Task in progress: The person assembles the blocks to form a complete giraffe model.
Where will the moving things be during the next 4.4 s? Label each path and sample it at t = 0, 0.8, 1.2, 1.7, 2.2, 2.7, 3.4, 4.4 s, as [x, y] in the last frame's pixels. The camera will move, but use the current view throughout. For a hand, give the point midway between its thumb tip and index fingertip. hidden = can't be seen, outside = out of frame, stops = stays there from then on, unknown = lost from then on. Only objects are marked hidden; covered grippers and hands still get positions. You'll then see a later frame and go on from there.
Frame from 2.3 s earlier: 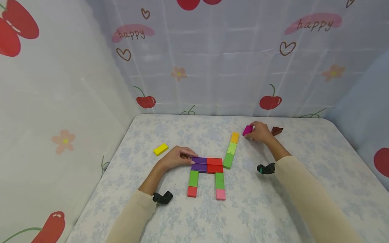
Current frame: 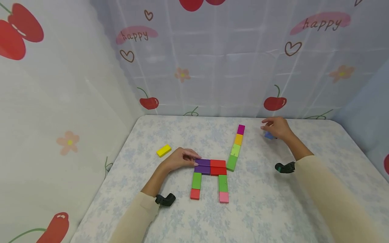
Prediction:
small light blue block: [269, 136] [266, 130] [255, 122] [251, 122] [248, 122] [244, 122] stops
right hand: [263, 125] [269, 130] [258, 122] [256, 121] [253, 122] [249, 122] [248, 122] [266, 118]

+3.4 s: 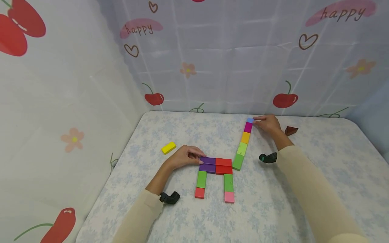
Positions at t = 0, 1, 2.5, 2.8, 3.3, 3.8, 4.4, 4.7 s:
brown trapezoid block: [291, 130] hidden [283, 132] [280, 130] [266, 127] [262, 124] stops
right hand: [256, 120] [276, 116] [288, 132] [285, 130] [270, 126] [266, 123] [268, 127] [267, 126]

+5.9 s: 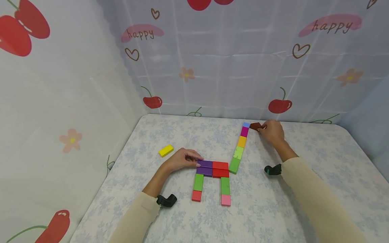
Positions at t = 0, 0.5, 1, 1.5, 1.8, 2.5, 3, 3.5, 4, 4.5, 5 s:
yellow rectangular block: [166, 151] [166, 151] [166, 151] [166, 151] [166, 151] [166, 151] [166, 151] [166, 151] [166, 151] [167, 151] [173, 157]
left hand: [203, 163] [203, 163] [202, 163] [202, 163] [202, 163] [203, 163] [203, 163] [201, 161] [176, 145] [169, 150] [176, 157]
right hand: [263, 129] [262, 129] [262, 130] [265, 132] [263, 138] [248, 156] [238, 168] stops

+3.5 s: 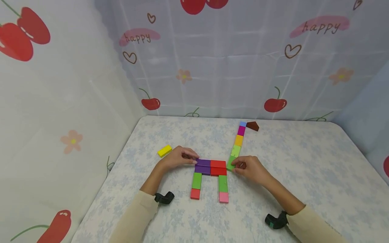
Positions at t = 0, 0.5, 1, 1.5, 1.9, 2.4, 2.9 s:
yellow rectangular block: [165, 151] [165, 151] [165, 151] [172, 157] [178, 162] [185, 165] [187, 166]
left hand: [199, 160] [174, 144] [168, 150] [175, 156] [181, 161] [189, 165] [191, 166]

